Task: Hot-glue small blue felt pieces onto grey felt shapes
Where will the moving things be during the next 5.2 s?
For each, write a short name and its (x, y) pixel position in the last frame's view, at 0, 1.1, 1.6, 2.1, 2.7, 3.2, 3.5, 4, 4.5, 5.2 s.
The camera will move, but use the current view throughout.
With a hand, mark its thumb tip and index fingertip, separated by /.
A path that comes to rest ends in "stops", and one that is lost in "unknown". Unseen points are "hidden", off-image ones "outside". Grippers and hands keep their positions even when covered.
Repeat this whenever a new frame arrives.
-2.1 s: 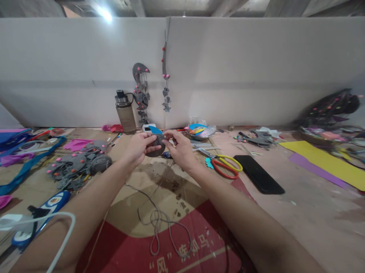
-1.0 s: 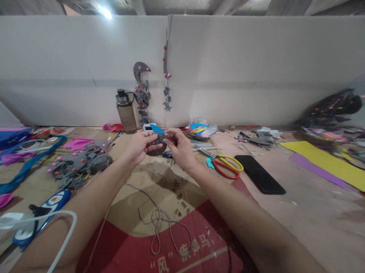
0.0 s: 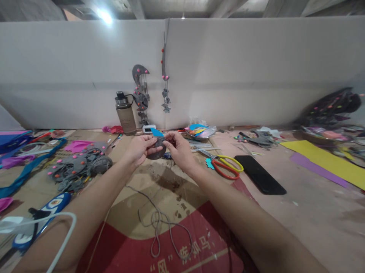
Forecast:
grey felt disc with blue felt piece: (157, 144) (151, 143) (145, 145) (148, 147) (148, 146) (152, 149) (156, 149) (154, 150) (153, 150) (149, 148)
blue hot glue gun: (168, 156) (168, 156) (168, 156) (168, 156) (168, 156) (168, 156) (168, 156) (178, 155) (190, 135) (170, 147)
grey yarn strand: (160, 223) (160, 223) (160, 223) (160, 218) (139, 199) (158, 226) (160, 215) (159, 211) (160, 212) (158, 213)
left hand: (157, 139)/(158, 139) (151, 137)/(149, 138) (142, 140)/(140, 142) (144, 143)/(143, 144) (144, 142)/(143, 142) (149, 144)/(147, 146) (155, 147)/(153, 147) (153, 148)/(150, 150) (152, 146)/(150, 148) (150, 144)/(147, 147)
right hand: (164, 142)/(164, 139) (161, 148)/(159, 144) (147, 193)/(145, 194) (148, 199)/(147, 197) (145, 224)/(142, 219) (149, 199)/(157, 201) (161, 168)/(163, 169) (180, 162)/(184, 160) (187, 145)/(187, 137) (166, 153)/(165, 148)

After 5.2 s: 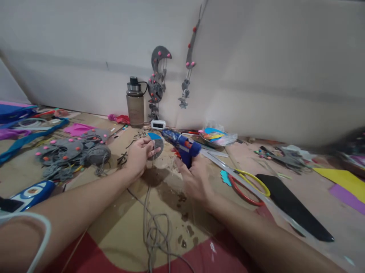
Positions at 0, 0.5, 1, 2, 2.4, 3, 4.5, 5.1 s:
grey felt disc with blue felt piece: (156, 144) (155, 145) (156, 145) (155, 143) (155, 142) (155, 127) (180, 147) (179, 153)
blue hot glue gun: (184, 146) (177, 149) (177, 150) (181, 148) (182, 147) (180, 159) (208, 169) (208, 169)
grey yarn strand: (155, 234) (154, 229) (155, 230) (153, 229) (154, 229) (156, 243) (170, 234) (165, 231)
left hand: (158, 140)/(154, 143) (157, 140)/(154, 144) (158, 142)/(155, 144) (156, 139)/(154, 141) (155, 137)/(154, 139) (154, 127)/(152, 127) (183, 141)/(179, 143) (177, 146)/(176, 147)
right hand: (177, 154)/(176, 147) (173, 159)/(172, 154) (173, 160)/(171, 157) (176, 158)/(176, 150) (177, 155)/(178, 151) (183, 153)/(190, 156) (192, 139)/(189, 143) (186, 143)/(186, 149)

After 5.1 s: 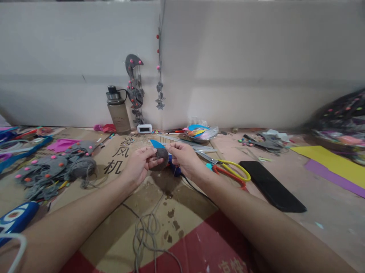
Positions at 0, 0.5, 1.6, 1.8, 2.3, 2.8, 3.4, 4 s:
left hand: (157, 150)/(157, 151) (158, 149)/(159, 149) (153, 145)/(155, 142) stops
right hand: (164, 145)/(167, 151) (165, 145)/(170, 149) (163, 147)/(165, 139) (164, 147)/(164, 141) (164, 148)/(165, 145) stops

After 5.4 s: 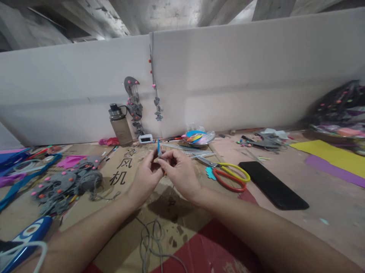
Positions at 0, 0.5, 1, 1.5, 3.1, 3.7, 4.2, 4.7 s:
grey felt disc with blue felt piece: (159, 153) (161, 155) (159, 157) (159, 157) (134, 142) (142, 150) (147, 151) (147, 153)
grey yarn strand: (152, 240) (152, 241) (151, 242) (152, 242) (131, 265) stops
left hand: (168, 164)/(167, 150) (162, 158)/(163, 154) (158, 154)/(158, 156) (157, 154)/(157, 154) (129, 140)/(130, 140) (139, 148)/(141, 149) (145, 148)/(146, 149) (145, 148)/(145, 151)

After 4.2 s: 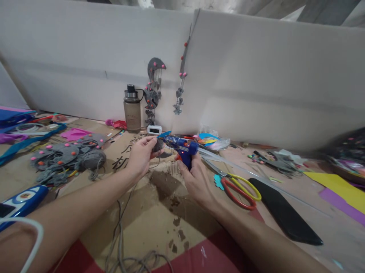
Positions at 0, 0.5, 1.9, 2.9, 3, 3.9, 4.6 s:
grey felt disc with blue felt piece: (160, 142) (160, 143) (157, 138) (164, 138) (166, 140) (170, 149) (169, 153)
blue hot glue gun: (184, 148) (184, 148) (187, 152) (178, 163) stops
grey yarn strand: (124, 256) (125, 256) (127, 258) (124, 266) (126, 264) (132, 263) (130, 262)
left hand: (158, 137)/(158, 139) (159, 137)/(157, 141) (155, 133)/(154, 135) (161, 134)/(161, 134) (164, 136)/(163, 138) (167, 144)/(168, 145) (167, 143)/(165, 144)
right hand: (180, 158)/(179, 147) (179, 160)/(178, 152) (183, 159)/(184, 155) (171, 142)/(170, 149) (176, 141)/(174, 148) (178, 144)/(179, 147) (176, 145)/(176, 149)

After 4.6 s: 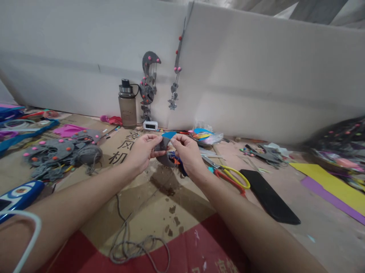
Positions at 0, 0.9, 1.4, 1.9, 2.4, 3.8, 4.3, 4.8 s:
grey felt disc with blue felt piece: (165, 147) (161, 141) (163, 146) (167, 146) (164, 147) (144, 138) stops
grey yarn strand: (129, 246) (133, 241) (130, 240) (131, 240) (131, 239) (123, 214) (129, 216) (133, 218)
left hand: (163, 137)/(161, 139) (164, 138)/(160, 140) (167, 142)/(164, 141) (167, 142)/(165, 142) (163, 141)/(162, 144) (140, 133)/(139, 134) unknown
right hand: (172, 139)/(172, 143) (168, 143)/(166, 144) (172, 141)/(172, 138) (175, 140)/(172, 143) (173, 141)/(170, 142) (125, 238)/(117, 226) (154, 174)/(155, 173) unknown

